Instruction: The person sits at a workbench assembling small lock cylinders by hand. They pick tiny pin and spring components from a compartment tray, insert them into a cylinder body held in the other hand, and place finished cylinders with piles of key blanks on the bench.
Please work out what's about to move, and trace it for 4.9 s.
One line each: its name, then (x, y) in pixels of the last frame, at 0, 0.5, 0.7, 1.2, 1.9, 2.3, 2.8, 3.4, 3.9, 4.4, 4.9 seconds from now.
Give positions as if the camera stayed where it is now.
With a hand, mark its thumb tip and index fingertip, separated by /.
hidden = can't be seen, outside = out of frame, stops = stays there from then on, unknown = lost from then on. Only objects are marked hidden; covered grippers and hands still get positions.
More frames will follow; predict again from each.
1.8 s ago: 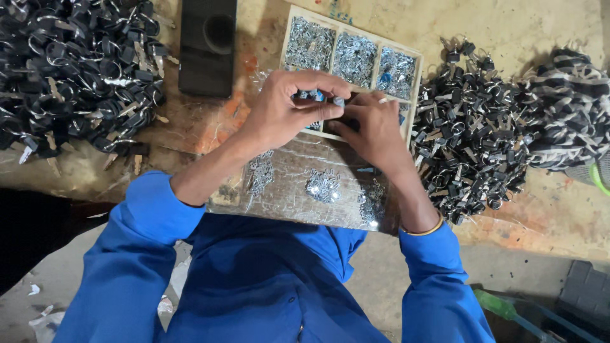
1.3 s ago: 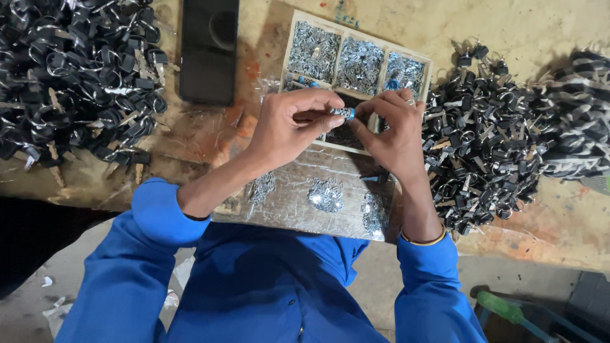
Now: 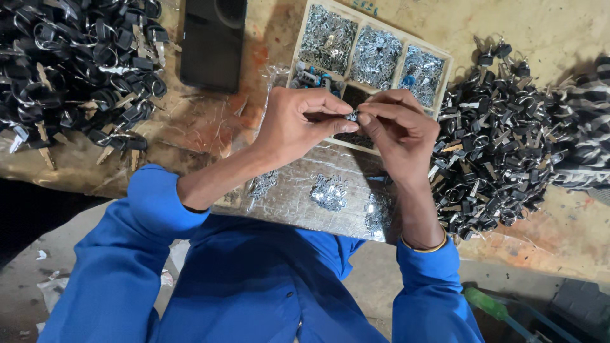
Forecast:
right hand: (361, 117)/(363, 107) (364, 121)/(369, 111) (367, 119)/(367, 114) (359, 118)/(360, 112) (355, 128)/(354, 117) (360, 130)/(367, 119) (374, 108)/(380, 105) (366, 112)/(364, 112) (361, 116)/(363, 114) (354, 125)/(357, 117) (375, 117)/(401, 84)

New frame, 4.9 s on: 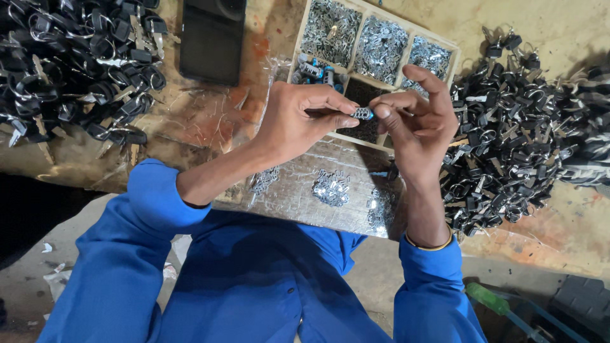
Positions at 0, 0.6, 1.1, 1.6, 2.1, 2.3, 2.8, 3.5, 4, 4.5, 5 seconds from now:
silver lock cylinder with blue cap: (363, 113) (354, 118) (362, 112) (362, 111) (358, 114) (358, 114) (359, 116) (310, 192) (291, 245) (293, 245) (293, 237)
left hand: (350, 118)/(351, 108) (351, 122)/(351, 111) (349, 116)/(350, 107) (352, 119)/(352, 106) (350, 117)/(351, 108) (348, 117)/(349, 110) (348, 125)/(346, 115) (299, 198)/(295, 189) (282, 253)/(281, 238) (287, 253)/(285, 241) (287, 247)/(282, 237)
right hand: (380, 108)/(407, 74) (366, 117)/(384, 87) (375, 107)/(373, 93) (376, 110)/(375, 101) (369, 115)/(366, 106) (371, 117)/(365, 106) (386, 160)/(388, 148) (327, 251)/(338, 236) (326, 257)/(347, 239) (325, 259)/(344, 240) (326, 255)/(333, 251)

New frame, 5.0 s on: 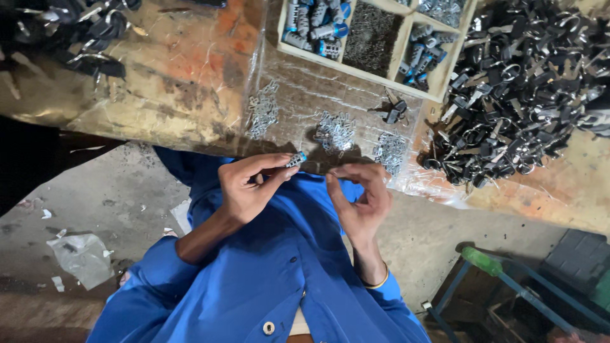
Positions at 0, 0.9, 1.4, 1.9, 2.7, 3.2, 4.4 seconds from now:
silver lock cylinder with blue cap: (296, 159) (249, 150) (284, 163) (299, 166) (310, 170) (307, 168) (300, 170)
left hand: (290, 171)/(285, 158) (241, 164)/(237, 152) (276, 173)/(273, 163) (291, 176)/(290, 164) (300, 180)/(300, 168) (302, 179)/(297, 166) (294, 180)/(290, 169)
right hand: (331, 176)/(339, 171) (272, 154)/(277, 132) (298, 178)/(299, 171) (304, 175)/(316, 165) (318, 181)/(333, 174) (335, 180)/(343, 171) (371, 80)/(374, 74)

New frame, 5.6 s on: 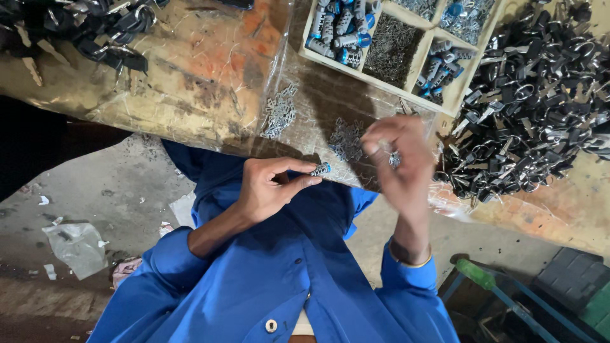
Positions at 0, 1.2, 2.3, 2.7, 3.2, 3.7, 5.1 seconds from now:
silver lock cylinder with blue cap: (321, 170) (318, 175) (317, 172) (317, 169) (320, 170) (320, 170) (265, 151)
left hand: (314, 179)/(311, 167) (315, 183)/(312, 169) (310, 183)/(307, 170) (309, 177)/(307, 166) (313, 179)/(309, 169) (314, 180)/(308, 168) (260, 164)/(252, 149)
right hand: (366, 143)/(370, 139) (327, 180)/(326, 168) (444, 102)/(453, 86) (399, 146)/(407, 147) (351, 192)/(381, 165) (360, 195)/(364, 192) (286, 171)/(308, 136)

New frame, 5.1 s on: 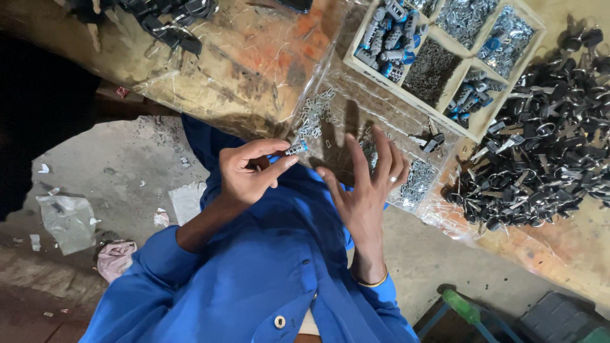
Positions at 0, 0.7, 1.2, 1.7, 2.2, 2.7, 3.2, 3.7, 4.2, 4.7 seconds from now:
silver lock cylinder with blue cap: (296, 149) (319, 163) (309, 157) (326, 166) (340, 179) (343, 176) (342, 171) (342, 171) (347, 176) (352, 180)
black-headed keys on a ring: (433, 142) (433, 142) (433, 142) (433, 142) (433, 142) (433, 142) (433, 142) (433, 142) (433, 142) (424, 207)
left hand: (290, 161)/(285, 146) (311, 173)/(309, 160) (301, 168)/(298, 155) (318, 177)/(317, 163) (331, 188)/(332, 177) (334, 184)/(333, 172) (334, 181)/(331, 168) (330, 183)/(332, 170) (333, 200)/(348, 192) (351, 188)/(357, 171)
right hand: (316, 171)/(343, 140) (326, 174)/(332, 169) (324, 180)/(339, 154) (334, 179)/(339, 172) (375, 183)/(380, 173) (383, 196)/(405, 185) (373, 204)/(378, 200) (345, 183)/(355, 176) (339, 206)/(352, 193) (445, 196)/(453, 188)

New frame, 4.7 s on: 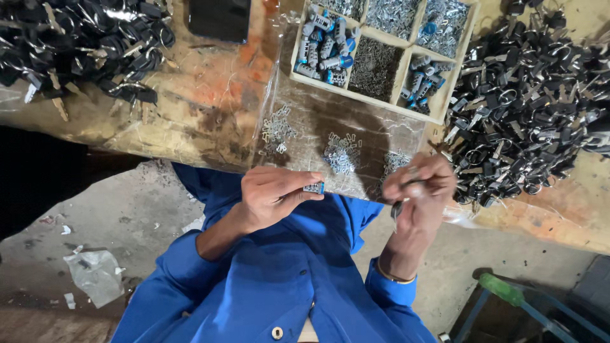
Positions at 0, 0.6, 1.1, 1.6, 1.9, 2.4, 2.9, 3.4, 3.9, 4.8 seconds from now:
black-headed keys on a ring: (400, 198) (346, 197) hidden hidden hidden hidden hidden hidden hidden hidden
silver lock cylinder with blue cap: (429, 30) (429, 30) (429, 30) (429, 30) (424, 29) (416, 28) (406, 27) (375, 48) (374, 36) (381, 28)
black-headed keys on a ring: hidden hidden hidden hidden hidden (494, 127) (412, 140) (401, 112) (398, 105) (398, 105)
left hand: (317, 195)/(315, 178) (315, 194)/(313, 181) (318, 221)/(318, 205) (372, 135)/(375, 123) (451, 16)/(440, 5) (450, 0)/outside (402, 43)/(417, 12) (375, 57)/(380, 33) (369, 37)/(372, 15) (376, 26)/(377, 7)
right hand: (407, 184)/(414, 175) (324, 195)/(330, 182) (470, 134)/(494, 113) (465, 138)/(479, 113) (465, 136)/(471, 130) (494, 124)/(499, 132) (406, 126)/(418, 138) (404, 105)/(411, 94) (386, 48)/(391, 34) (403, 19)/(402, 9)

